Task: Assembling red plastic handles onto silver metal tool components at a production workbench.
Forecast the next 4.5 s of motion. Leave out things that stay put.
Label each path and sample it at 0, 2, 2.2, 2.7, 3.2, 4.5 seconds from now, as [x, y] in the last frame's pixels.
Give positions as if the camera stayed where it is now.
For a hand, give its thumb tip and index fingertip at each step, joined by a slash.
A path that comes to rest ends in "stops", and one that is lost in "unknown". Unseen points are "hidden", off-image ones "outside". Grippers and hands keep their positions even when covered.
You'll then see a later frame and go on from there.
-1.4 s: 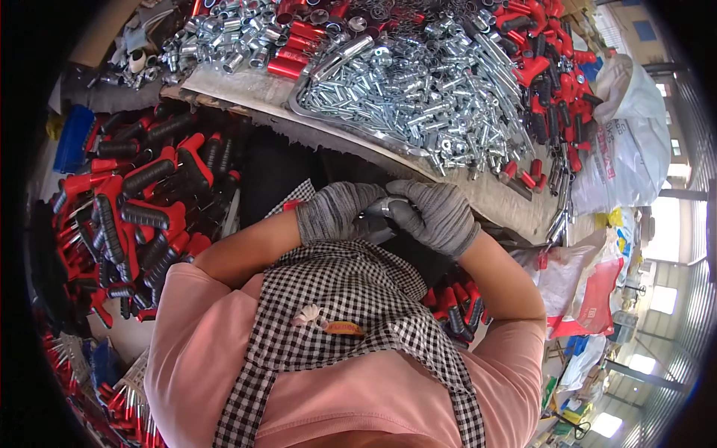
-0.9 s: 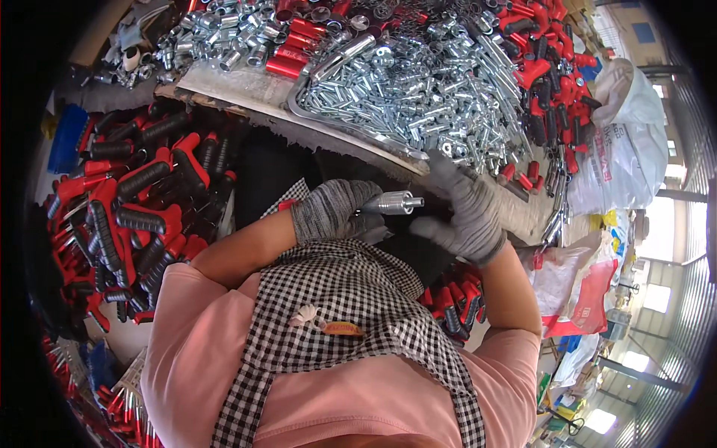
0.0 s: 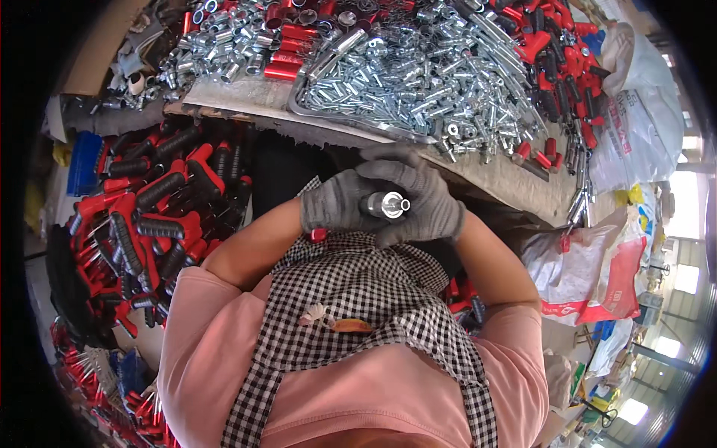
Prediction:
assembled tool with red pistol grip and silver barrel: [372, 207] [341, 181] [387, 190] [405, 211] hidden [421, 245]
left hand: [387, 222]/[401, 198] [366, 189]/[363, 191] [360, 168]/[373, 169] [408, 185]/[419, 188] [382, 273]/[384, 273] [379, 159]/[389, 181]
right hand: [379, 241]/[368, 184] [425, 207]/[400, 182] [452, 221]/[423, 204] [401, 224]/[397, 215] [391, 183]/[393, 168] [442, 271]/[418, 261]

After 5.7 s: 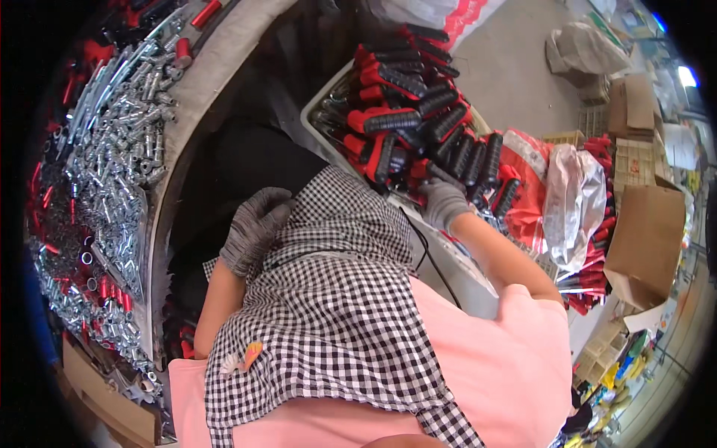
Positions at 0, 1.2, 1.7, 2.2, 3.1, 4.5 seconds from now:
thin steel piston rod: hidden hidden hidden [153, 243] [143, 153] [131, 185]
left hand: [286, 209]/[287, 196] [193, 222]/[190, 211] [164, 237]/[158, 227] [126, 227]/[122, 203] [45, 220]/[41, 213] [56, 265]/[45, 256]
right hand: [420, 203]/[416, 190] [174, 95]/[168, 87] [145, 29]/[148, 21] [153, 232]/[128, 231] [152, 176]/[140, 151] [142, 185]/[128, 177]

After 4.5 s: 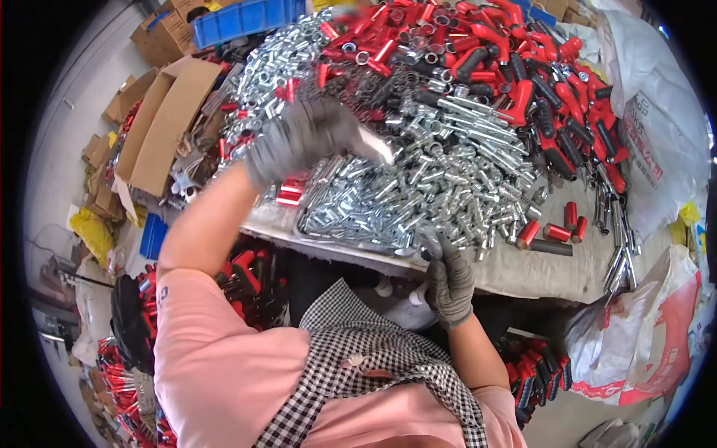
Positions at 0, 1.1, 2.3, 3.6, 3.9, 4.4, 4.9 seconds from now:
thin steel piston rod: [430, 244] [442, 319] [429, 261] [430, 299] [439, 296] [419, 317] hidden
narrow silver inner tube: [373, 144] [427, 266] [395, 235] [398, 279] [412, 272] [400, 307] hidden
slotted silver barrel tube: hidden [329, 174] [329, 174] [335, 172] [309, 174] [355, 283] [362, 310]
left hand: [339, 129]/[349, 108] [378, 195]/[356, 176] [314, 224]/[319, 210] [328, 201]/[317, 184] [292, 190]/[289, 173] [330, 291]/[340, 260] [357, 321]/[358, 308]
right hand: [435, 263]/[436, 237] [456, 303]/[432, 296] [404, 258]/[408, 232] [407, 304]/[416, 283] [418, 297]/[426, 281] [404, 323]/[409, 307] [365, 333]/[379, 285]

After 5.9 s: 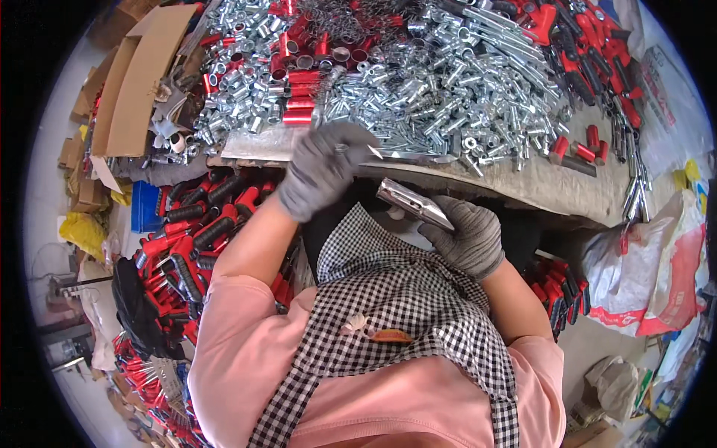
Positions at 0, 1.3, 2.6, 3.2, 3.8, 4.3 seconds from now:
slotted silver barrel tube: [414, 204] [448, 215] [414, 206] [449, 194] [452, 195] [411, 213]
red cylindrical sleeve: hidden hidden [307, 125] [374, 126] [387, 157] [381, 162]
left hand: [364, 146]/[368, 142] [426, 222]/[433, 201] [286, 126]/[295, 106] [347, 116]/[376, 128] [372, 155]/[383, 146] [372, 165]/[395, 139]
right hand: [424, 229]/[435, 200] [459, 243]/[464, 205] [443, 246]/[432, 218] [469, 234]/[450, 216] [465, 241]/[451, 218] [429, 252]/[420, 225]

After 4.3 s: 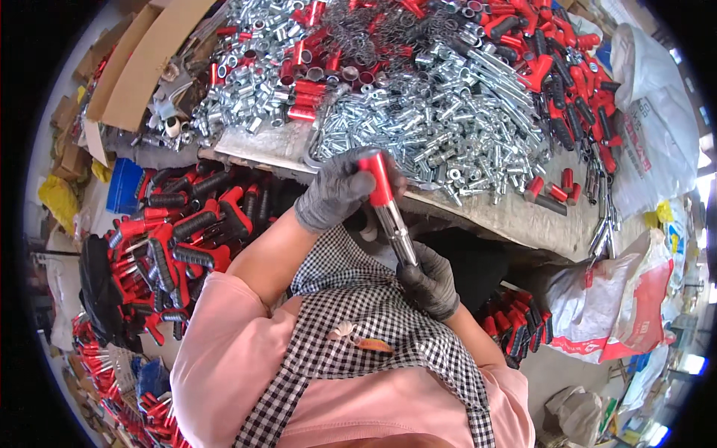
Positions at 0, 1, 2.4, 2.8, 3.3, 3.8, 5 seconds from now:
slotted silver barrel tube: [395, 230] [392, 266] [424, 248] [414, 272] [405, 284] [413, 265] hidden
red cylindrical sleeve: [376, 179] [422, 225] [450, 237] [446, 229] [432, 251] [436, 240] [424, 226]
left hand: [370, 180]/[391, 160] [413, 241]/[425, 248] [438, 262]/[438, 240] [443, 245]/[446, 255] [433, 275]/[433, 274] [435, 266]/[439, 260] [434, 257]/[429, 240]
right hand: [408, 268]/[400, 243] [438, 255]/[430, 231] [462, 224]/[471, 223] [456, 208]/[459, 203] [445, 229]/[443, 222] [445, 233]/[443, 218] [544, 154]/[553, 147]

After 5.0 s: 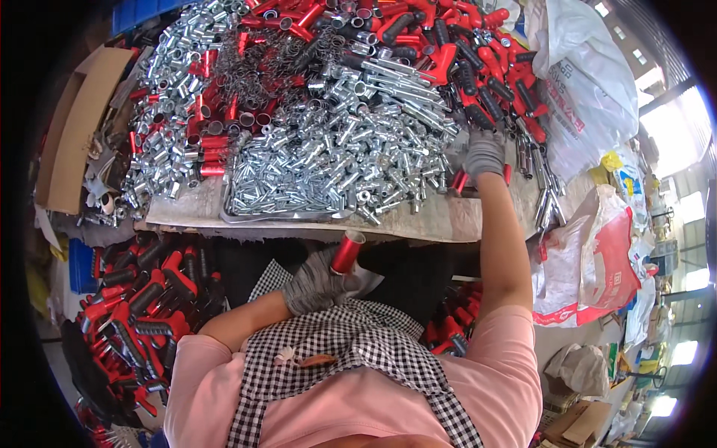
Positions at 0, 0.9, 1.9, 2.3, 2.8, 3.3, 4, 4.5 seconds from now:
slotted silver barrel tube: hidden hidden [281, 259] [289, 319] [270, 248] [269, 257] [268, 268] [257, 206]
red cylindrical sleeve: [347, 253] [327, 227] [334, 263] [343, 316] [337, 263] [334, 283] [331, 284] [322, 258]
red and black pistol-grip handle: [470, 108] [470, 52] [406, 270] [389, 300] [380, 290] [374, 300] [372, 299] [354, 313]
left hand: [363, 282]/[357, 264] [334, 251]/[336, 222] [316, 267]/[318, 247] [324, 341]/[325, 325] [311, 260]/[310, 247] [309, 294]/[314, 280] [304, 292]/[309, 278] [295, 236]/[299, 222]
right hand: [465, 144]/[474, 134] [454, 87]/[448, 64] [410, 286]/[394, 251] [396, 322]/[371, 322] [376, 293]/[359, 265] [377, 303]/[355, 282] [371, 307]/[353, 284] [360, 285]/[331, 281]

